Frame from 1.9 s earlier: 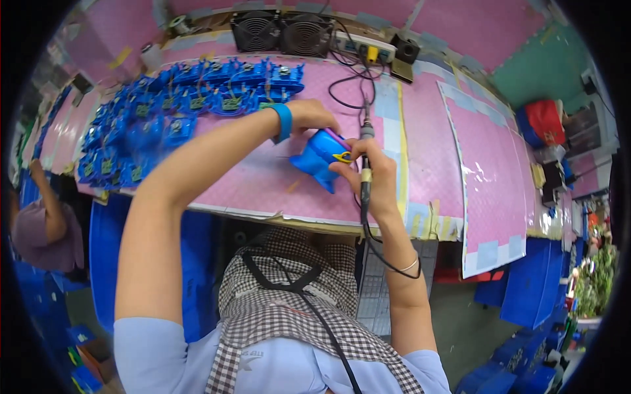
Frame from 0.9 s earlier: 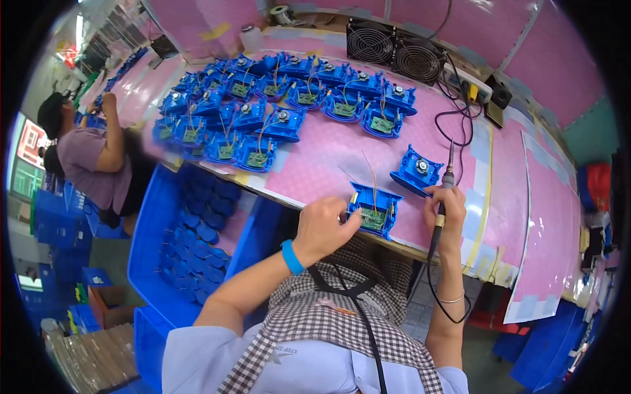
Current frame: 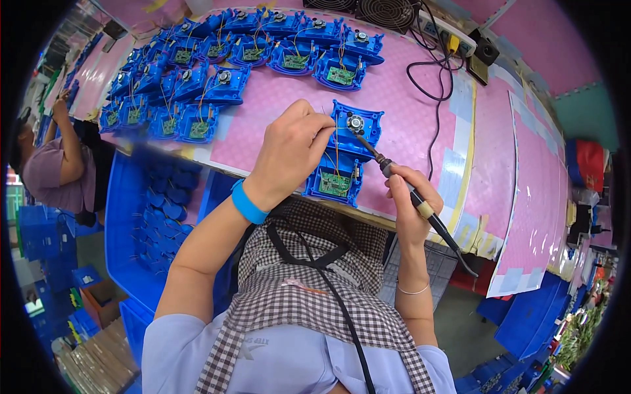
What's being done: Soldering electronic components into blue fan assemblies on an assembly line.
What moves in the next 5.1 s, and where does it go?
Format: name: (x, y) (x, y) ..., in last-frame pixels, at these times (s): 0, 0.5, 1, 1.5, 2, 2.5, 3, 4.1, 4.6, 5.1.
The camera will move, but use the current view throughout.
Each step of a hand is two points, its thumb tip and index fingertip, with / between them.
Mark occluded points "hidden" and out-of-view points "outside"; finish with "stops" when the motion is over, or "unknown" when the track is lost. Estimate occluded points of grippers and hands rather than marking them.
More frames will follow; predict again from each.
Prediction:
soldering iron: (404, 187) (404, 189) (427, 184) (424, 184) (430, 181) (422, 183) (421, 186) (422, 187) (430, 191) (430, 191)
left hand: (329, 131)/(329, 125) (329, 130)/(331, 126) (348, 138)/(352, 129) (354, 137)/(354, 129) (315, 122)/(306, 119) (322, 131)/(315, 127) (356, 144)/(355, 138) (358, 143)/(356, 138) (358, 142)/(356, 138) (336, 119)/(329, 114)
right hand: (394, 178)/(393, 167) (391, 179)/(395, 167) (416, 171)/(417, 163) (407, 172)/(410, 163) (413, 170)/(418, 163) (406, 171)/(409, 164) (405, 174)/(410, 166) (404, 176)/(408, 168) (417, 180)/(422, 172) (416, 181)/(423, 172)

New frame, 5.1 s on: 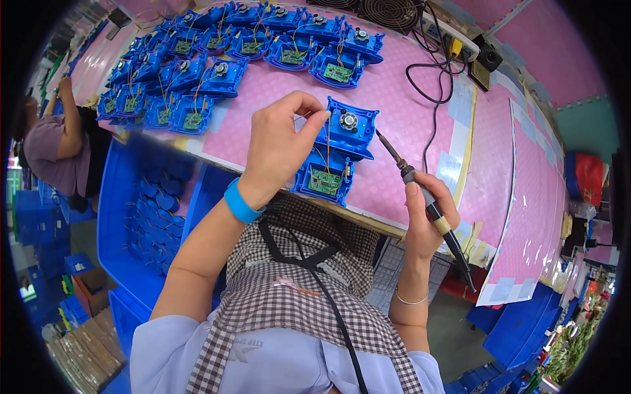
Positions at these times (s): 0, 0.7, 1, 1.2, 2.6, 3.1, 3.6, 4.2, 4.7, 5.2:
soldering iron: (422, 194) (400, 183) (400, 184) (410, 187) (383, 158) (430, 175) (437, 151) (392, 159) (418, 153) (395, 170)
blue shell with circuit board: hidden hidden hidden hidden (174, 233) (176, 234) (379, 138) (344, 153) (338, 181) (330, 185)
blue shell with speaker: hidden hidden hidden hidden hidden hidden hidden (356, 101) (356, 106) (358, 137)
thin solder wire: hidden hidden hidden hidden (203, 291) hidden hidden (299, 150) (295, 160) (290, 171)
left hand: (328, 116)/(322, 111) (333, 135)/(333, 128) (334, 135)/(333, 130) unknown
right hand: (408, 183)/(416, 174) (382, 172)/(389, 162) (382, 170)/(389, 160) (394, 175)/(401, 165) (354, 127)/(369, 142) (402, 150)/(412, 165) (399, 150)/(428, 148) (362, 174)/(372, 179) (381, 152)/(398, 162) (374, 170)/(383, 178)

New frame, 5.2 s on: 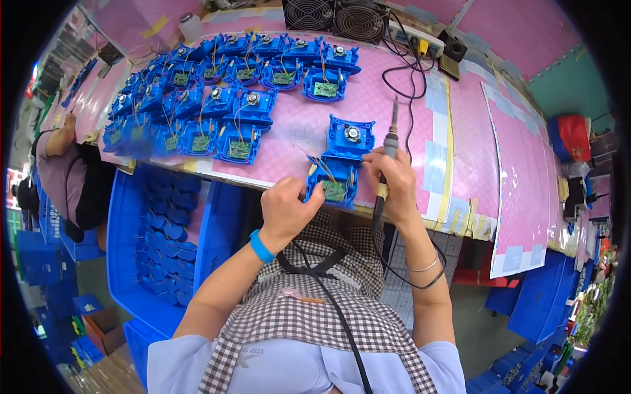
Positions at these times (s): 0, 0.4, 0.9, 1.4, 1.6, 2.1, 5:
soldering iron: (387, 163) (424, 189) (401, 189) (417, 193) (421, 187) (415, 183) (420, 186)
blue shell with circuit board: (333, 184) (347, 178) stops
thin solder wire: (297, 177) (295, 185) (348, 138) hidden hidden hidden hidden
left hand: (317, 187)/(298, 197) (311, 144)/(322, 139) (339, 139)/(340, 132) (338, 144)/(340, 139) (348, 145)/(351, 138) (356, 141)/(358, 140) (355, 152)/(353, 148)
right hand: (370, 167)/(378, 171) (416, 183)/(413, 174) (390, 181)/(389, 170) (405, 183)/(405, 176) (407, 178)/(409, 169) (400, 175)/(401, 165) (406, 178)/(408, 170)

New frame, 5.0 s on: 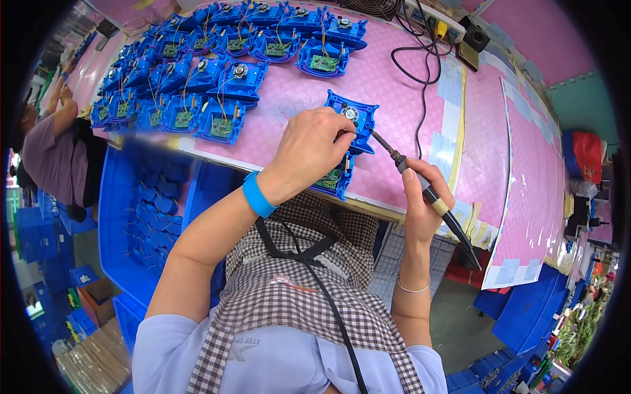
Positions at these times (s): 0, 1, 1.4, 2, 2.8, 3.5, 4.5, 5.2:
soldering iron: (420, 183) (418, 182) (420, 183) (416, 183) (432, 191) (408, 179) (422, 185) (468, 169)
blue shell with circuit board: (334, 177) (334, 177) (334, 177) (334, 177) (334, 177) (334, 177) (334, 177) (282, 141)
blue shell with speaker: (354, 119) (354, 119) (354, 119) (354, 119) (354, 119) (354, 119) (354, 119) (341, 106)
left hand: (350, 136)/(348, 131) (349, 135)/(346, 133) (348, 134)/(346, 133) (348, 133)/(346, 130) (301, 103)/(298, 97) (337, 126)/(333, 119) (343, 128)/(338, 123) (325, 144)/(324, 138)
right hand: (405, 172)/(409, 163) (404, 170)/(407, 162) (405, 170)/(407, 162) (400, 171)/(403, 162) (418, 178)/(424, 167) (392, 166)/(394, 156) (412, 172)/(416, 159) (469, 164)/(467, 147)

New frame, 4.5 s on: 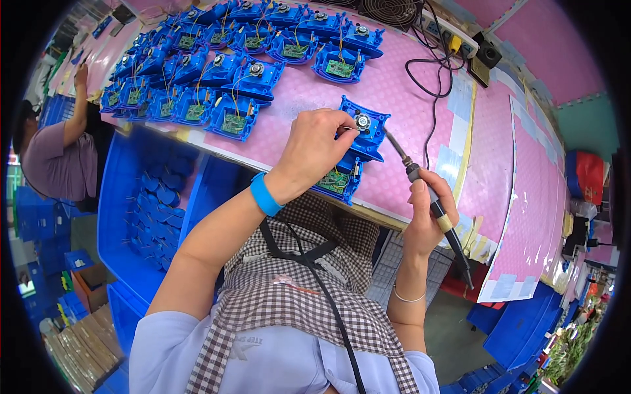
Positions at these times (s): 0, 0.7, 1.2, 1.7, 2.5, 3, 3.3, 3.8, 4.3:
soldering iron: (427, 195) (473, 182) (456, 170) (438, 143) (440, 143) (415, 140) (353, 180) (423, 163) (439, 186)
blue shell with circuit board: (339, 178) (291, 143) (103, 108) (156, 97) stops
blue shell with speaker: (364, 125) (356, 110) (158, 78) (182, 59) stops
blue shell with circuit board: hidden hidden hidden (175, 221) (286, 141) (366, 126) (328, 169) (311, 169) (344, 177)
thin solder wire: hidden hidden (159, 158) hidden hidden (268, 188) hidden hidden hidden
left hand: (353, 133)/(349, 129) (334, 147)/(334, 142) (144, 76)/(143, 77) (176, 217)/(167, 225) (276, 147)/(262, 126) (281, 98)/(291, 125) (326, 148)/(296, 162) (294, 159)/(280, 165) (301, 107)/(299, 111)
right hand: (418, 182)/(422, 169) (474, 177)/(473, 161) (452, 155)/(448, 139) (437, 122)/(431, 109) (420, 126)/(419, 127) (379, 154)/(398, 149) (337, 196)/(341, 191) (392, 153)/(412, 162) (412, 178)/(428, 171)

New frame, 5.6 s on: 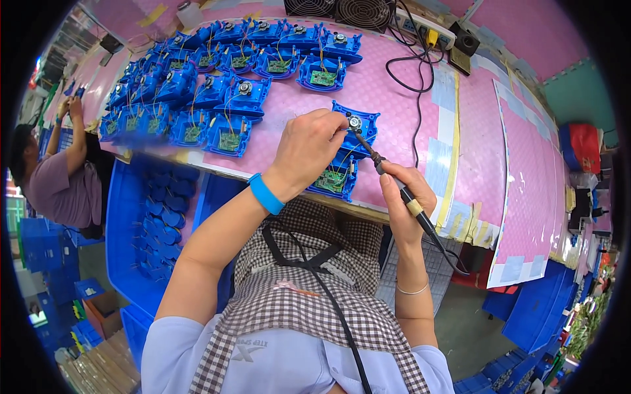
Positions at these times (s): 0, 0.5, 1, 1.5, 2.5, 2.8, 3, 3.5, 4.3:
soldering iron: (396, 184) (422, 181) (417, 178) (418, 179) (412, 178) (418, 181) (419, 183) (442, 185) (417, 180)
thin solder wire: (350, 129) (359, 134) (367, 139) hidden hidden hidden hidden hidden hidden
left hand: (341, 131)/(341, 126) (349, 132)/(350, 133) (355, 136)/(356, 130) (360, 142)/(355, 135) (344, 135)/(341, 130) (345, 135)/(342, 130) (345, 135)/(342, 132) (294, 121)/(290, 113) (353, 138)/(350, 138)
right hand: (385, 178)/(386, 165) (411, 170)/(409, 161) (403, 169)/(403, 160) (405, 168)/(404, 159) (398, 168)/(397, 158) (407, 170)/(405, 161) (408, 171)/(407, 163) (438, 175)/(438, 163) (401, 169)/(405, 162)

